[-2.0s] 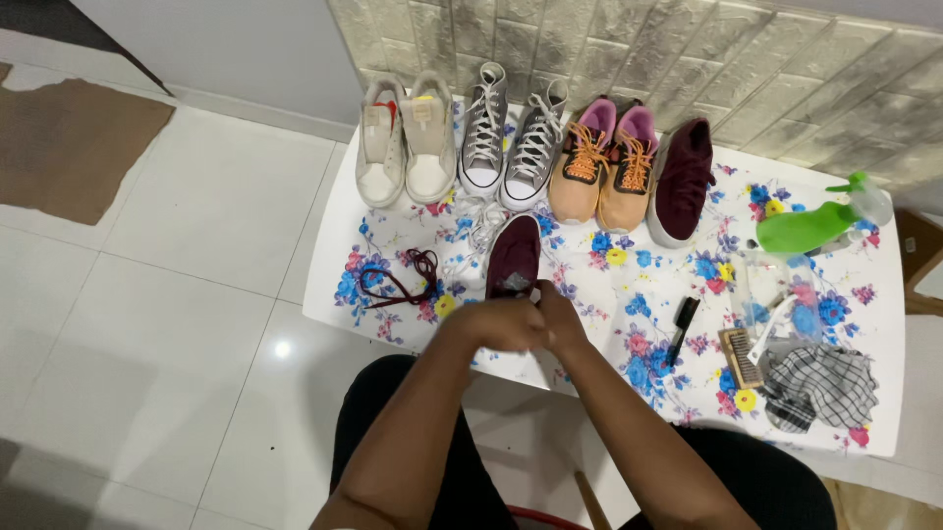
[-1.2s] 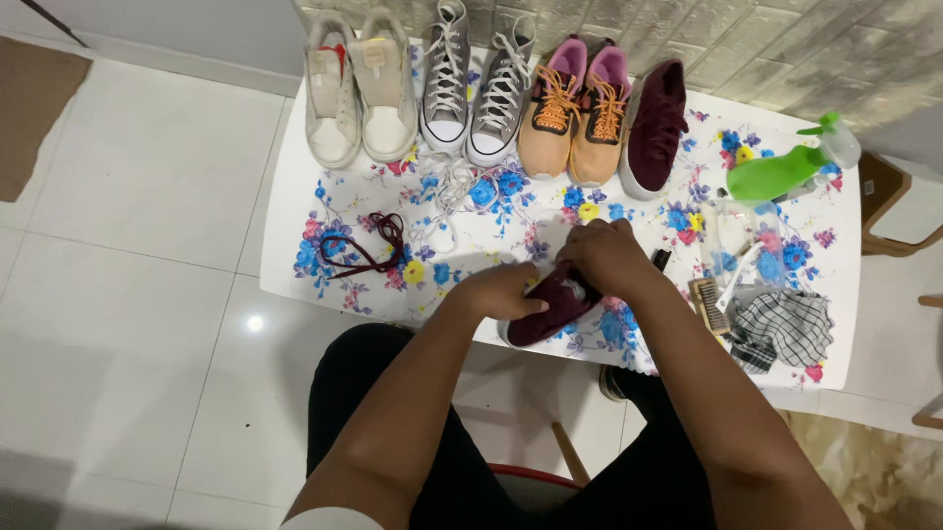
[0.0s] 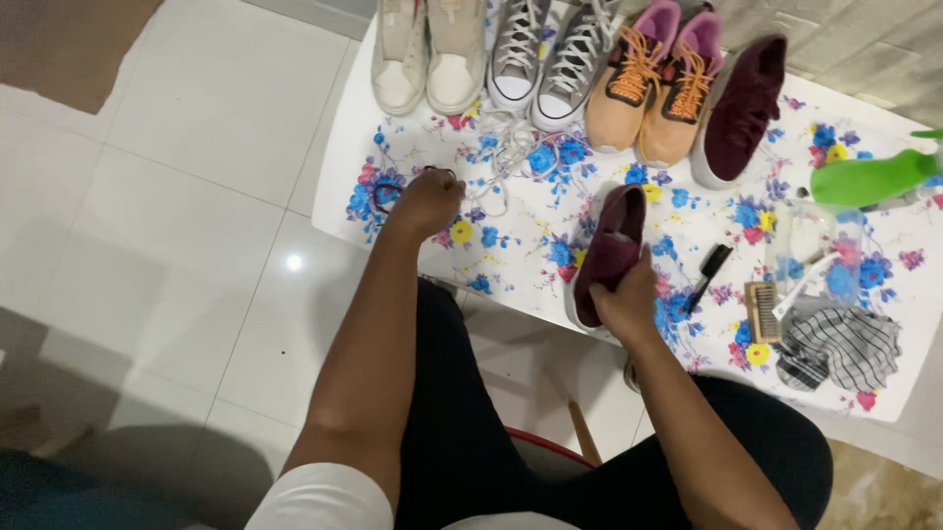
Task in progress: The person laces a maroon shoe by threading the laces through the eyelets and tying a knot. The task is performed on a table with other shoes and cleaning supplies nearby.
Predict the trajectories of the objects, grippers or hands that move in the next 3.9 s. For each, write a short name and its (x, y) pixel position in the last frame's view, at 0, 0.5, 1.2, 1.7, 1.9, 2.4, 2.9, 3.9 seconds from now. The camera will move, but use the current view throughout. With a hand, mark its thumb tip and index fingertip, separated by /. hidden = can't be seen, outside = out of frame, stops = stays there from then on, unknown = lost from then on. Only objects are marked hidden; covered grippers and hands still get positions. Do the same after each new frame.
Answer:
maroon shoelace: (405, 188) (420, 203) (564, 245) (703, 258) (698, 247) (744, 249) (694, 311) (717, 277)
left hand: (464, 189)/(460, 200) (403, 237)/(403, 218) (542, 247)/(545, 254) (642, 238)/(639, 249) (630, 214)/(620, 225) (614, 224)/(619, 212) (711, 313)/(717, 317) (606, 255)/(610, 266)
right hand: (589, 284)/(642, 240) (444, 237)/(434, 213) (578, 260)/(578, 252) (764, 273)/(757, 272) (776, 276)/(769, 278) outside (680, 312)/(670, 290) (906, 276)/(898, 274)

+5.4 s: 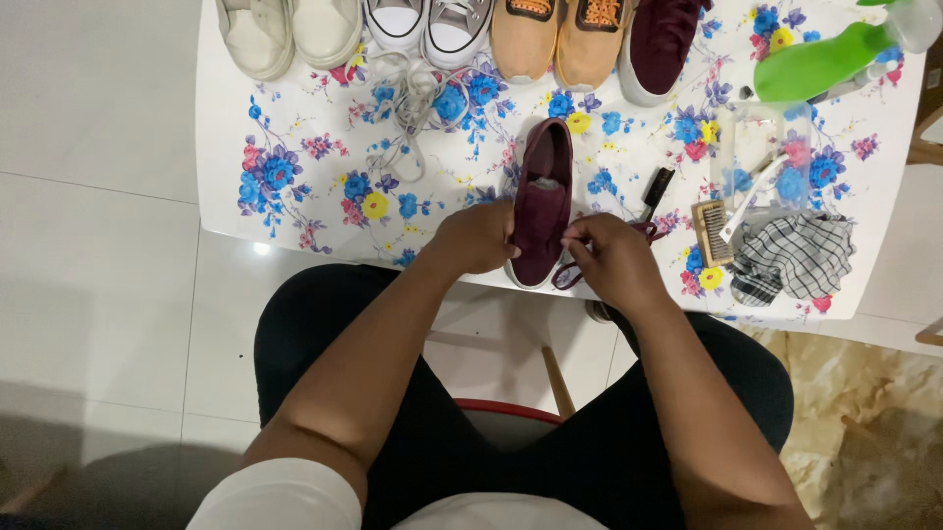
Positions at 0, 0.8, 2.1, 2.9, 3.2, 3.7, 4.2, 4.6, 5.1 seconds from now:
maroon sneaker: (541, 203) (542, 199) (555, 149) (546, 173) (549, 174) (551, 167) stops
maroon shoelace: (601, 247) (612, 231) (637, 236) (626, 238) (631, 236) (629, 237) (632, 235) stops
left hand: (527, 251)/(516, 236) (539, 250)/(551, 246) (531, 188)/(522, 196) (531, 225)/(513, 211) (529, 225)/(508, 210) (558, 222)/(539, 220) (551, 225)/(545, 223) (552, 225)/(547, 222) (549, 218)/(554, 211)
right hand: (568, 244)/(569, 235) (566, 255)/(566, 246) (568, 206)/(576, 213) (555, 221)/(561, 231) (560, 245)/(564, 230) (559, 241)/(563, 229) (571, 232)/(570, 223) (569, 225)/(569, 221) (567, 223)/(568, 219)

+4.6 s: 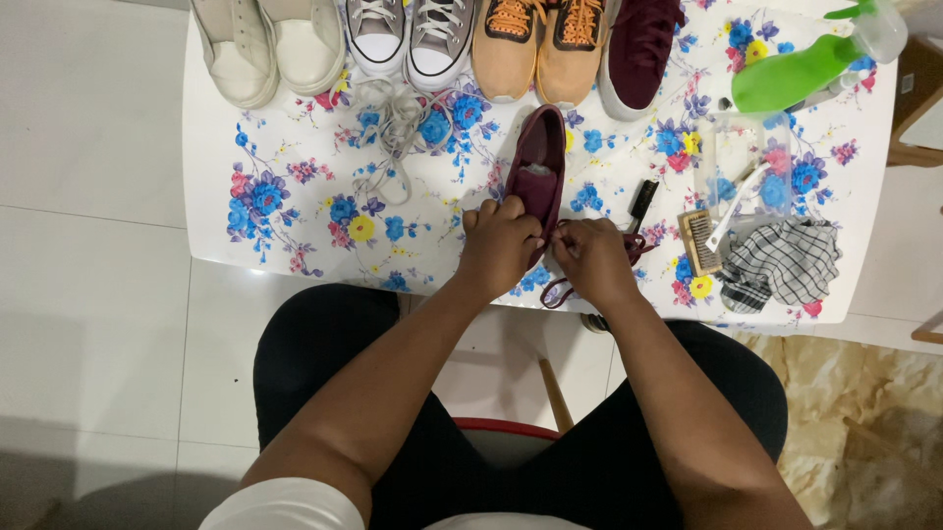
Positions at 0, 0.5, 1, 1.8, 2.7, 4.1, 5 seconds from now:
maroon shoelace: (622, 249) (623, 248) (620, 249) (602, 256) (608, 259) (604, 261) (564, 279)
left hand: (538, 241)/(534, 238) (536, 235)/(540, 227) (533, 239)/(525, 241) (497, 226)/(499, 224) (496, 230)/(498, 227) (501, 234)/(504, 228) (477, 234)/(483, 227)
right hand: (556, 241)/(556, 237) (553, 239)/(555, 235) (537, 247)/(549, 232) (509, 235)/(510, 227) (516, 230)/(512, 221) (520, 238)/(517, 232) (537, 212)/(563, 201)

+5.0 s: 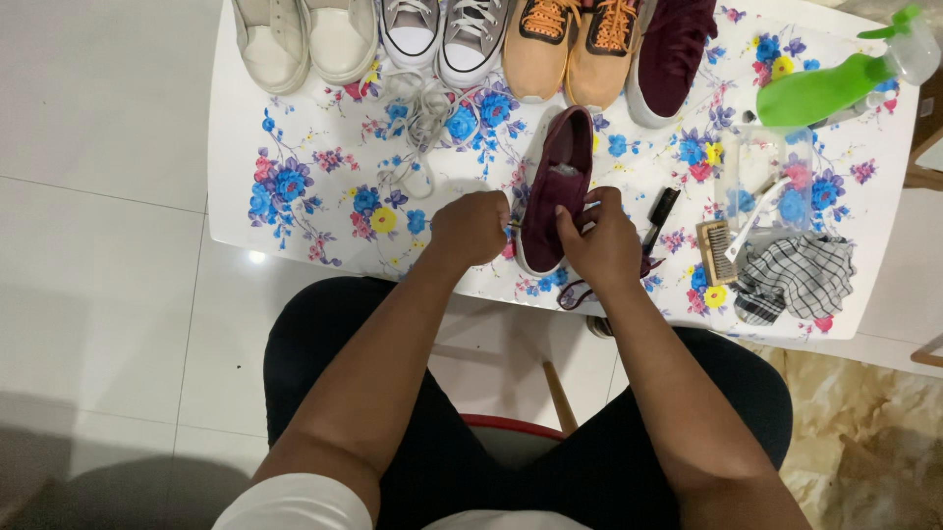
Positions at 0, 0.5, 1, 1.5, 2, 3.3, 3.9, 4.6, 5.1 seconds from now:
maroon shoelace: (584, 280) (514, 222) (548, 229) (541, 230) (523, 223) (543, 228) (548, 231) (583, 234) (613, 301)
left hand: (500, 230)/(505, 224) (391, 197)/(394, 199) (523, 226)/(517, 222) (504, 220)/(503, 222) (421, 192)/(410, 142) (478, 207)/(486, 215) (492, 235)/(474, 262) (468, 240)/(468, 234) (412, 180)/(455, 162)
right hand: (562, 212)/(588, 202) (565, 212)/(589, 206) (568, 219)/(589, 208) (527, 255)/(584, 216) (555, 249)/(588, 222) (542, 250)/(555, 283) (553, 238)/(569, 246) (802, 197)/(785, 200) outside

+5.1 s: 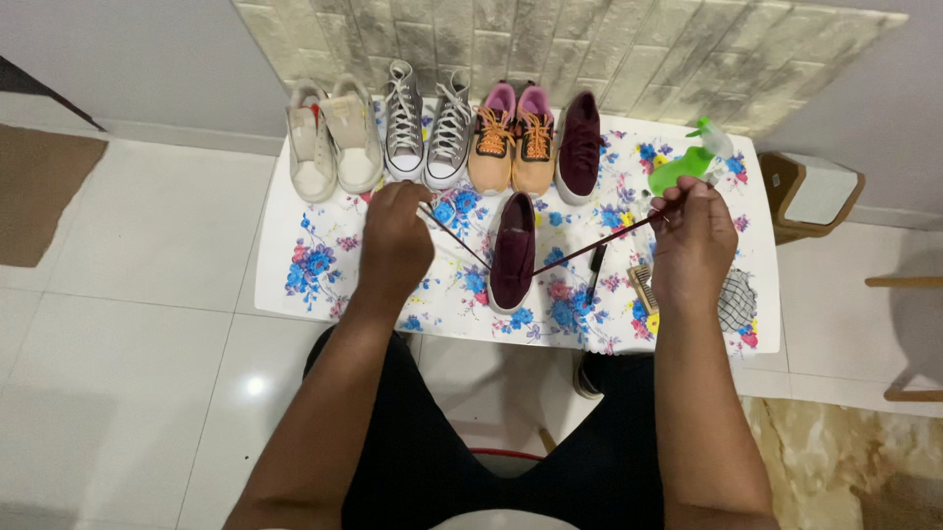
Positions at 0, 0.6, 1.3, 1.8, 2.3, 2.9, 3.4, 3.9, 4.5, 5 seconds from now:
maroon shoelace: (530, 272) (564, 251) (553, 271) (561, 284) (539, 282) (532, 256) (547, 260) (550, 265) (553, 252) (538, 271)
left hand: (407, 213)/(430, 199) (518, 171)/(493, 116) (541, 156)/(538, 138) (561, 132)/(544, 103) (510, 244)/(501, 210) (506, 286)/(492, 272) (501, 287)/(493, 282) (492, 289)/(492, 282) (502, 282)/(501, 260) (499, 234)/(502, 244)
right hand: (702, 188)/(683, 182) (610, 142)/(590, 132) (562, 173)/(550, 161) (558, 204)/(566, 147) (550, 212)/(551, 209) (547, 205)/(580, 177) (510, 283)/(521, 276) (496, 289)/(496, 293) (495, 275)/(500, 268) (543, 263)/(564, 271)

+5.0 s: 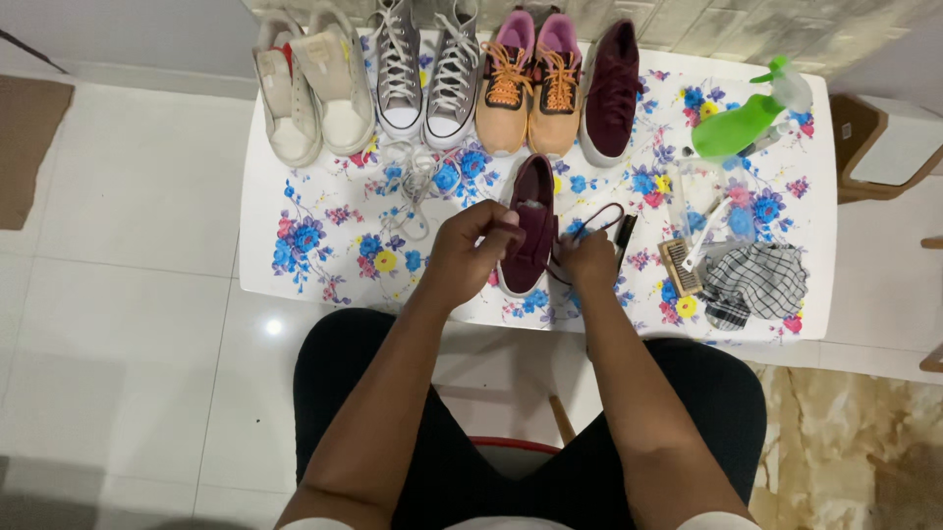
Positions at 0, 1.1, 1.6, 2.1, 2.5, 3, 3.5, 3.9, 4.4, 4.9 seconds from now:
maroon shoelace: (557, 253) (615, 318) (608, 346) (553, 343) (536, 288) (544, 284) (542, 302) (538, 297) (553, 288) (618, 330)
left hand: (512, 222)/(516, 234) (578, 154)/(612, 182) (613, 127)/(647, 155) (628, 184)/(644, 114) (509, 308)/(492, 241) (495, 268)/(497, 270) (500, 266)/(500, 271) (482, 266)/(481, 274) (500, 234)/(517, 237) (526, 162)/(575, 189)
right hand: (563, 236)/(585, 244) (800, 124)/(716, 114) (706, 159)/(665, 134) (546, 228)/(542, 220) (545, 297)/(561, 284) (559, 264)/(562, 244) (522, 230)/(552, 211) (524, 230)/(552, 215) (624, 214)/(622, 181) (709, 187)/(794, 112)

